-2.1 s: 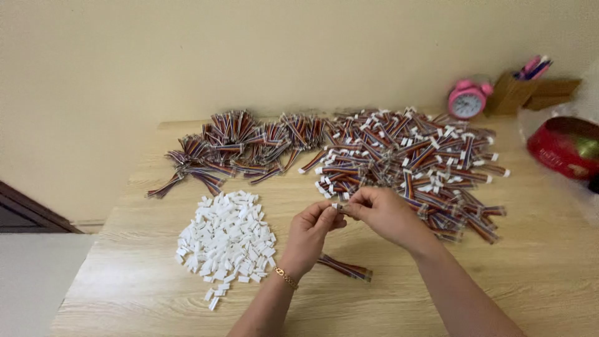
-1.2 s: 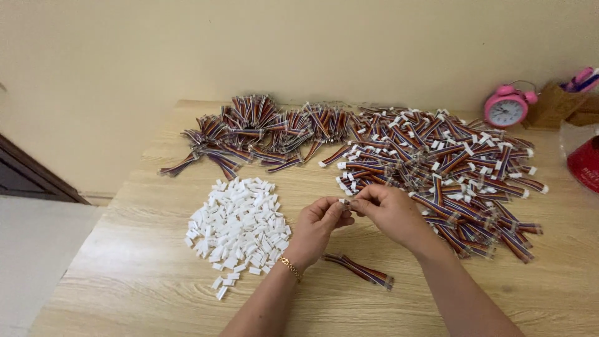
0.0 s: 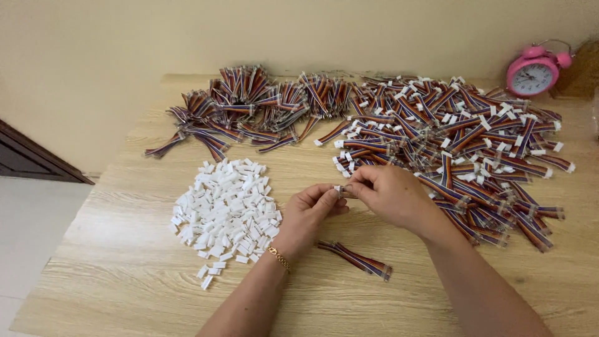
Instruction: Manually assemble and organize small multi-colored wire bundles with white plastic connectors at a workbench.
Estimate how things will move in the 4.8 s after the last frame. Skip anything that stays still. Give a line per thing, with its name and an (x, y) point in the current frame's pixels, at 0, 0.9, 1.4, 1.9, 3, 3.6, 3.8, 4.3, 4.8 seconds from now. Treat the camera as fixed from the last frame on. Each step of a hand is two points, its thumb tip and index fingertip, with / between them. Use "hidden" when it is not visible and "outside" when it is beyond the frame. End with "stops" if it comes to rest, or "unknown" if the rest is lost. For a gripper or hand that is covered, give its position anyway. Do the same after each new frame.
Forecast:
multi-colored ribbon wire: (361, 258) (361, 258) (361, 258) (361, 258) (391, 215) (341, 194) (340, 192) (346, 190) (339, 191)
left hand: (332, 191)/(339, 190) (337, 194)/(344, 192) (337, 198)/(342, 191) (337, 199)/(342, 190) (331, 186)/(335, 166) (346, 199)/(353, 192) (347, 198)/(345, 202) (348, 194)/(351, 198) (346, 195)/(349, 193)
right hand: (353, 192)/(355, 195) (358, 201)/(358, 210) (358, 203)/(362, 208) (354, 199)/(357, 205) (411, 218)/(412, 210) (364, 191)/(340, 188) (354, 205)/(347, 202) (358, 199)/(354, 196) (353, 203)/(349, 202)

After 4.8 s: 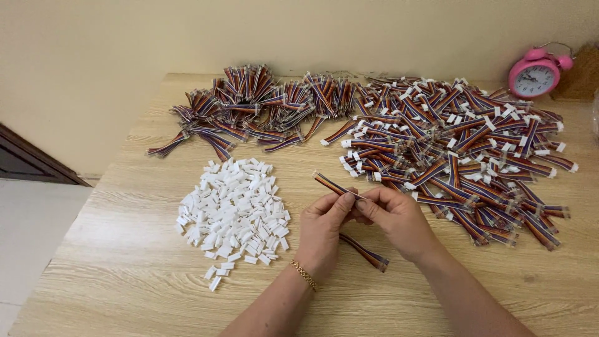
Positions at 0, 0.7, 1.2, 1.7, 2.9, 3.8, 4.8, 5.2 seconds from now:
multi-colored ribbon wire: (344, 191) (341, 191) (341, 194) (349, 195) (359, 201) (352, 201) (362, 188) (364, 190)
left hand: (352, 195)/(354, 193) (346, 197)/(354, 191) (345, 193)/(347, 188) (320, 181)/(324, 178) (358, 203)/(357, 195) (341, 196)/(351, 193) (289, 224)/(284, 219) (307, 203)/(308, 201)
right hand: (358, 203)/(354, 201) (360, 206)/(353, 205) (358, 205)/(354, 204) (363, 203)/(358, 199) (363, 210)/(357, 212) (351, 208)/(347, 208) (365, 194)/(361, 197) (366, 193)/(362, 197)

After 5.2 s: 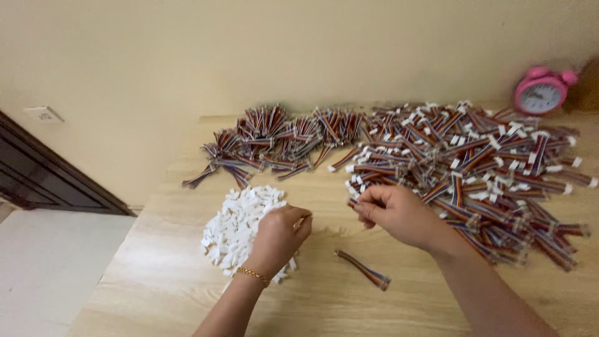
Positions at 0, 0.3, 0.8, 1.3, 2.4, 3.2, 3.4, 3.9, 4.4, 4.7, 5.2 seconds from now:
left hand: (308, 221)/(311, 220) (340, 203)/(346, 199) (341, 199)/(349, 197) (332, 198)/(338, 188) (334, 199)/(342, 190) (338, 201)/(348, 194) (339, 201)/(347, 194) (341, 202)/(348, 196) (341, 202)/(348, 195) (342, 204)/(349, 195) (343, 207)/(348, 196)
right hand: (359, 209)/(356, 212) (357, 203)/(356, 211) (356, 202)/(352, 207) (361, 199)/(359, 204) (362, 208)/(362, 213) (360, 212)/(364, 216) (363, 211)/(367, 215) stops

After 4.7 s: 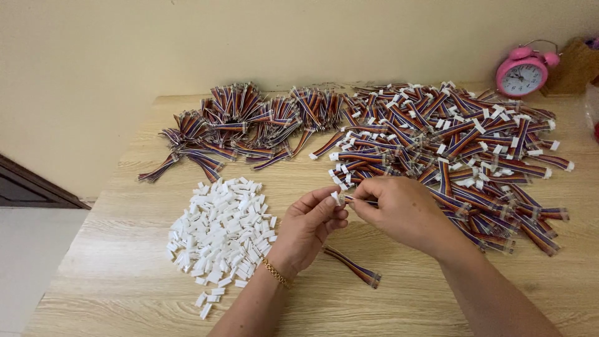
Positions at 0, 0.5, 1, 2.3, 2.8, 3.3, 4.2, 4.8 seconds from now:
left hand: (330, 199)/(337, 188) (331, 202)/(336, 189) (329, 197)/(336, 187) (333, 200)/(341, 200) (334, 202)/(342, 199) (334, 202)/(342, 197) (337, 203)/(343, 199) (337, 203)/(344, 202)

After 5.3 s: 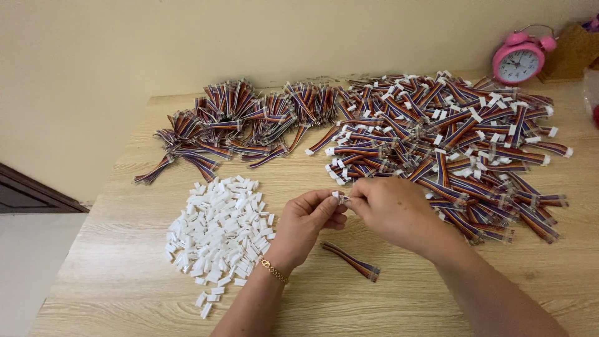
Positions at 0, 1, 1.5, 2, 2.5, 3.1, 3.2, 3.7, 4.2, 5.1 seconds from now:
left hand: (331, 199)/(339, 196) (333, 198)/(341, 193) (334, 199)/(341, 196) (331, 200)/(340, 194) (336, 202)/(344, 195) (340, 204)/(346, 198) (342, 206)/(348, 200) (341, 205)/(347, 203) stops
right hand: (358, 205)/(360, 211) (359, 205)/(360, 215) (356, 205)/(361, 211) (350, 204)/(353, 214) (357, 201)/(359, 208) (359, 200)/(364, 207) (358, 203)/(364, 211) (363, 202)/(363, 215) (367, 211)/(369, 220) (363, 210)/(366, 221)

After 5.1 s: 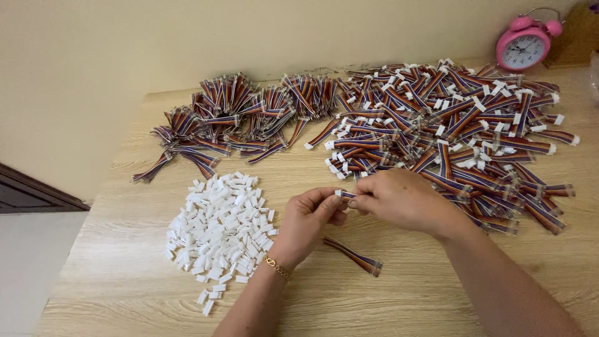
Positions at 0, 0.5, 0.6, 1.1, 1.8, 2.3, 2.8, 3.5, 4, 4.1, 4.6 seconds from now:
multi-colored ribbon wire: (349, 196) (353, 198) (351, 196) (352, 198) (356, 199) (357, 199) (354, 201) (382, 168) (403, 142) stops
white plastic connector: (338, 193) (345, 197) (342, 195) (344, 198) (348, 198) (349, 198) (346, 199) (383, 157) (413, 123) stops
multi-colored ribbon wire: (354, 256) (354, 256) (354, 256) (354, 256) (354, 256) (354, 256) (354, 256) (354, 256) (361, 255) (365, 255) (378, 237)
left hand: (335, 197)/(342, 194) (345, 204)/(350, 196) (341, 201)/(347, 194) (344, 206)/(349, 200) (345, 205)/(352, 198) (349, 205)/(355, 201) (342, 203)/(351, 199) (326, 192)/(325, 168) (349, 225)/(350, 208) (355, 236)/(356, 217) (375, 245)/(381, 228)
right hand: (363, 203)/(366, 214) (362, 201)/(364, 213) (360, 202)/(362, 212) (360, 201)/(365, 206) (361, 204)/(361, 206) (364, 199)/(368, 204) (363, 204)/(373, 213) (380, 159)/(392, 132) (372, 273)/(385, 253) (379, 266)/(387, 252) (380, 232)/(374, 218)

